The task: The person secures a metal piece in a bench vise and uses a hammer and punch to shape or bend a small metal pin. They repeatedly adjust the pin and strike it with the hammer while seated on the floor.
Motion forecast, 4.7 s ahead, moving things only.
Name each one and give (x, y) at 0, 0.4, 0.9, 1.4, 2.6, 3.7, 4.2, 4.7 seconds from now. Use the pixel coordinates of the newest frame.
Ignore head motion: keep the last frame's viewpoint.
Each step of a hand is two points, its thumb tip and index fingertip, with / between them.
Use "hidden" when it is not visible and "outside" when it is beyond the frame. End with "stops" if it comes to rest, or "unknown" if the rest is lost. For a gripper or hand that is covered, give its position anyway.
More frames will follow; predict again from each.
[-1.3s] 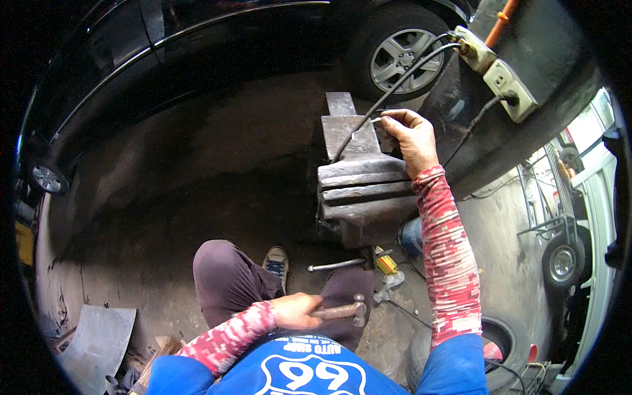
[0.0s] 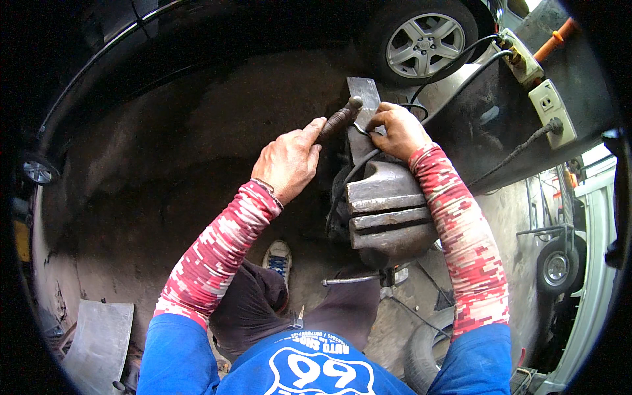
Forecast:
ball-peen hammer with wooden handle: (337, 119) (339, 111) (346, 97) (340, 119) (228, 296) (313, 313) (447, 292) (497, 260)
small bent metal pin: (363, 131) (357, 127) (356, 127) (361, 129) (556, 51) hidden hidden hidden
left hand: (316, 148)/(318, 122) (319, 140)/(324, 106) (324, 136)/(333, 99) (320, 144)/(323, 116) (219, 267)/(231, 279) (308, 343)/(267, 316) (457, 308)/(409, 300) (507, 266)/(478, 270)
right hand: (375, 135)/(372, 129) (370, 134)/(368, 129) (371, 133)/(368, 128) (372, 132)/(371, 126) (567, 69)/(552, 65) unknown

